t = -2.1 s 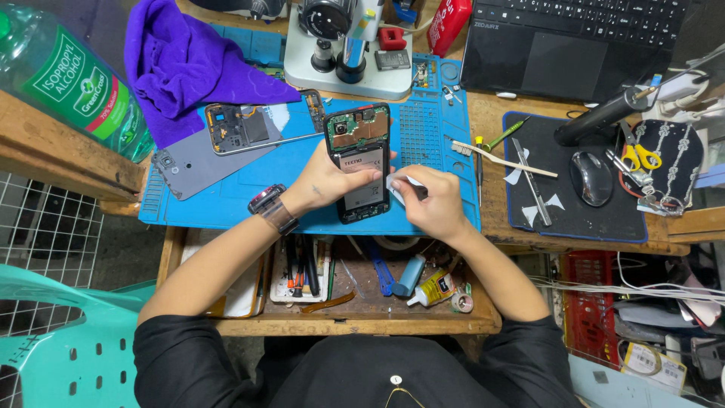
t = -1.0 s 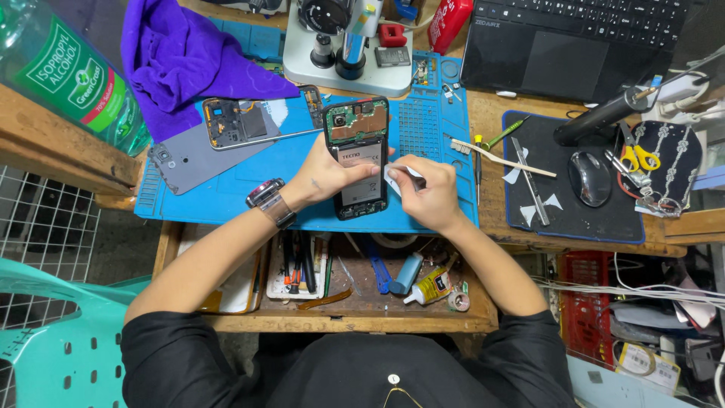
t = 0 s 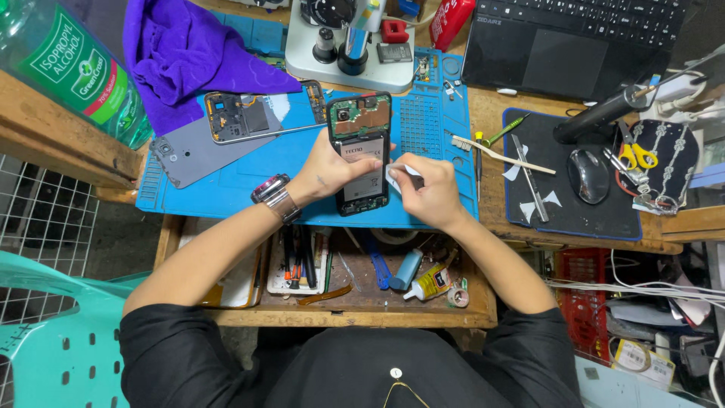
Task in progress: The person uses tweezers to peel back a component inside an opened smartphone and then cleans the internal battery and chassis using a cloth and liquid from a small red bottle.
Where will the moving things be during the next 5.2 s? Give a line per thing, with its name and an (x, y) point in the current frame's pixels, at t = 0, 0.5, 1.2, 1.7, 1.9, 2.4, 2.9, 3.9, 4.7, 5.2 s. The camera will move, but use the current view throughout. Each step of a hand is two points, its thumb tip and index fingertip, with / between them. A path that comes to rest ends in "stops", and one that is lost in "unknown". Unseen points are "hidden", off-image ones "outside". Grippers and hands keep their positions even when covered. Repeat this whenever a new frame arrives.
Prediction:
thin white plastic pry card: (400, 176) (400, 182) (399, 189) (401, 192) (400, 190) (400, 187) (404, 187) (401, 181) (416, 166) (423, 167)
left hand: (379, 164)/(384, 133) (377, 162)/(381, 133) (370, 157)/(374, 132) (370, 158)/(376, 136) (366, 154)/(371, 133) (365, 155)/(369, 135) (367, 158)/(375, 135) (374, 164)/(378, 142) (380, 168)/(384, 134) (374, 151)/(381, 125)
right hand: (394, 171)/(393, 170) (392, 176)/(390, 176) (387, 186)/(390, 183) (390, 188)/(392, 184) (389, 186)/(391, 184) (385, 186)/(389, 185) (391, 189)/(391, 185) (387, 179)/(388, 172) (411, 168)/(402, 171) (417, 167)/(420, 163)

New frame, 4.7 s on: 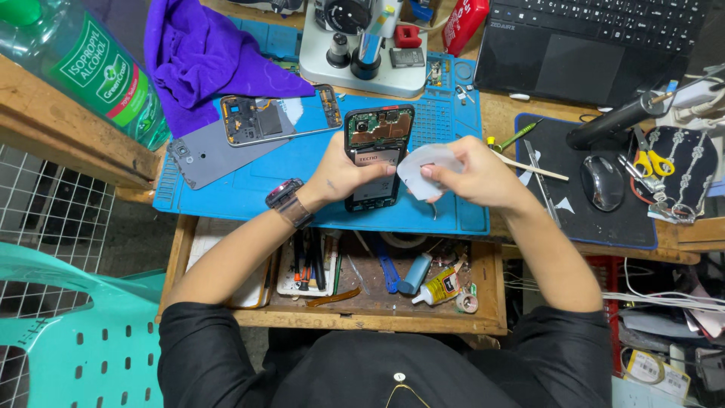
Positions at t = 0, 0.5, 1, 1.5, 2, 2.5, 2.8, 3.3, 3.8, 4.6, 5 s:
opened smartphone with exposed battery: (376, 158) (371, 153) (356, 139) (355, 141) (356, 141) (360, 143) (363, 145) (366, 148) (370, 151) stops
thin white plastic pry card: (428, 170) (435, 171) (431, 185) (429, 184) (424, 184) (419, 185) stops
left hand: (391, 171)/(396, 139) (387, 156)/(393, 129) (366, 132)/(376, 111) (367, 135)/(374, 112) (370, 138)/(376, 114) (374, 143)/(380, 116) (375, 145)/(383, 120) (377, 150)/(390, 129) (387, 138)/(393, 132) (384, 126)/(397, 121) (385, 128)/(396, 124)
right hand: (422, 173)/(413, 175) (428, 172)/(432, 167) (421, 181)/(430, 178) (419, 179)/(426, 175) (417, 178)/(424, 173) (417, 178)/(417, 173) (419, 181)/(419, 175) (415, 183)/(410, 170) (404, 183)/(404, 173) (404, 180)/(406, 178) (405, 184)/(407, 180)

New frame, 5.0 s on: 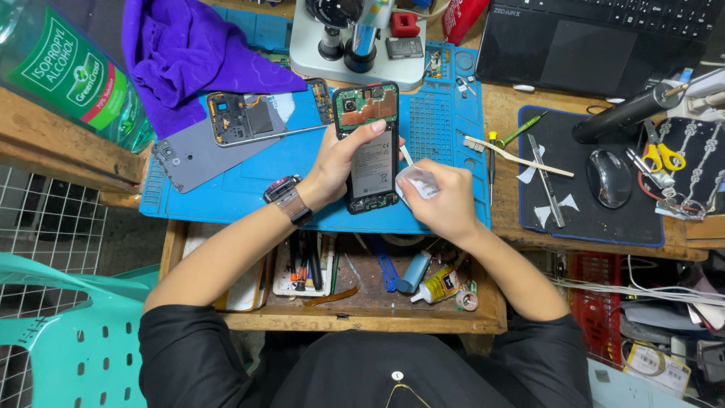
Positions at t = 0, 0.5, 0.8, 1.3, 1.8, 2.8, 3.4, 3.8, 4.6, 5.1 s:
opened smartphone with exposed battery: (369, 147) (370, 147) (372, 148) (372, 151) (373, 152) (362, 150) (349, 145) (359, 199) (359, 193) (374, 199)
thin white plastic pry card: (416, 184) (413, 185) (414, 178) (415, 174) (425, 184) (422, 185) (471, 192) (453, 217) (461, 204) (442, 188)
left hand: (380, 124)/(392, 118) (381, 124)/(391, 126) (384, 126)/(393, 125) (385, 130)/(392, 126) (374, 120)/(402, 128) (364, 114)/(383, 122) (358, 171)/(338, 93) (387, 244)/(349, 158) (337, 215)/(344, 165) (349, 238)/(364, 170)
right hand: (402, 181)/(405, 177) (402, 175)/(405, 173) (403, 169)/(404, 168) (405, 162)/(408, 162) (410, 184)/(415, 176) (408, 184)/(408, 179) (465, 189)/(458, 178) (455, 218)/(448, 197) (456, 197)/(465, 180) (433, 179)/(432, 170)

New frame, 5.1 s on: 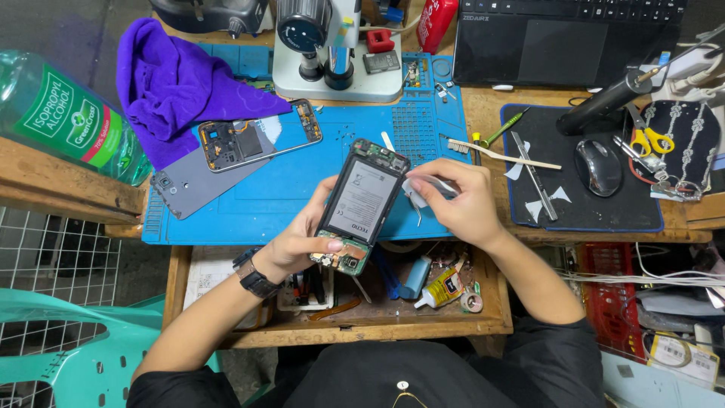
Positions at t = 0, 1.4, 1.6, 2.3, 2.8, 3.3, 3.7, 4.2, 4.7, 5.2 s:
opened smartphone with exposed battery: (360, 206) (378, 192) (380, 191) (381, 192) (372, 189) stops
thin white plastic pry card: (426, 190) (428, 189) (428, 191) (430, 193) (420, 177) (418, 191) (419, 205) (420, 205) (419, 201) (420, 195)
left hand: (338, 246)/(350, 180) (393, 201)/(397, 174) (397, 199)/(396, 160) (397, 197)/(399, 173) (390, 186)/(392, 171) stops
right hand: (416, 182)/(414, 174) (415, 177)/(417, 165) (414, 177)/(417, 168) (417, 181)/(419, 171) (403, 174)/(407, 168) (405, 194)/(409, 185) (403, 201)/(408, 197) (404, 196)/(406, 197) stops

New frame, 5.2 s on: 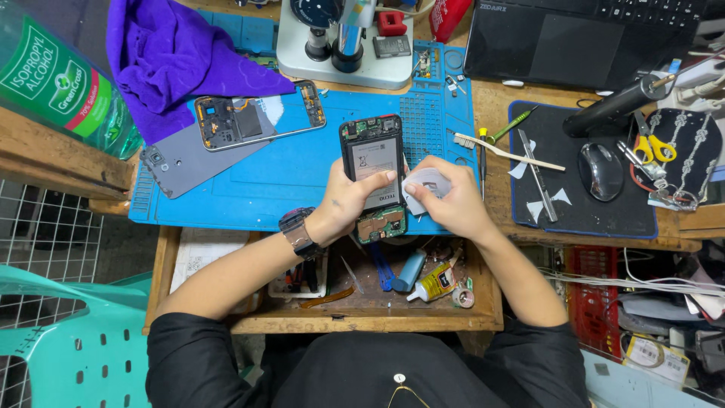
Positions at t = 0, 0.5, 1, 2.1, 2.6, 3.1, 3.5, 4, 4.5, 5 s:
opened smartphone with exposed battery: (375, 178) (377, 178) (384, 184) (382, 184) (380, 179) (381, 180) (383, 181) (380, 181) (374, 184) (357, 222)
thin white plastic pry card: (424, 187) (427, 195) (441, 212) (431, 192) (465, 215) (432, 237) (450, 182) (407, 241) (424, 266) (421, 257)
left hand: (392, 175)/(395, 160) (394, 174)/(395, 159) (400, 183)/(401, 169) (398, 180)/(398, 167) (394, 176)/(396, 160) (392, 170)/(398, 157) (386, 164)/(399, 153) (378, 160)/(387, 147) (381, 209)/(357, 126) (389, 263)/(349, 198)
right hand: (407, 186)/(410, 182) (412, 186)/(411, 180) (427, 206)/(431, 206) (425, 225)/(418, 213) (446, 213)/(439, 202) (420, 237)/(420, 223) (457, 186)/(445, 174) (402, 241)/(398, 224) (422, 261)/(422, 245) (414, 266)/(411, 242)

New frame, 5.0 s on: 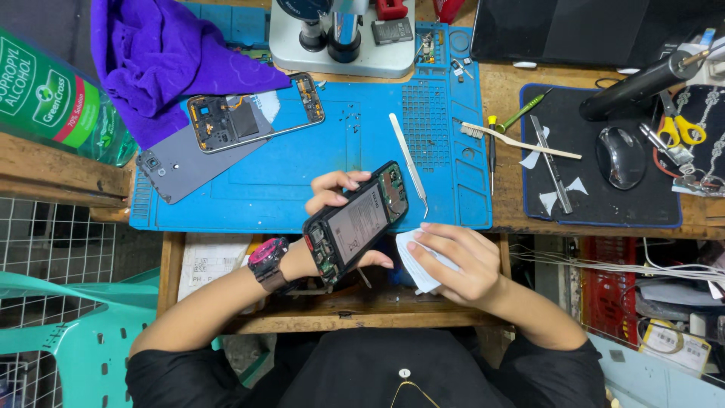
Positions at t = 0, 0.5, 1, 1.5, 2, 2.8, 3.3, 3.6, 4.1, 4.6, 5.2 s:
thin white plastic pry card: (424, 258) (414, 254) (405, 258) (409, 257) (409, 257) (394, 284) (389, 286) (388, 282) (391, 275) (394, 268) (395, 264)
left hand: (391, 264)/(347, 199) (394, 269)/(343, 226) (393, 260)/(338, 221) (397, 263)/(339, 218) (395, 264)/(339, 211) (383, 247)/(340, 213) (385, 246)/(341, 219) (384, 241)/(340, 218) stops
right hand: (417, 267)/(413, 243) (416, 258)/(402, 239) (386, 263)/(394, 244) (398, 260)/(396, 246) (395, 260)/(395, 246) (389, 277)/(386, 268) (387, 274)/(385, 268) (391, 266)/(386, 263) (395, 258)/(392, 253) (398, 251)/(397, 247) (400, 247)/(400, 244)

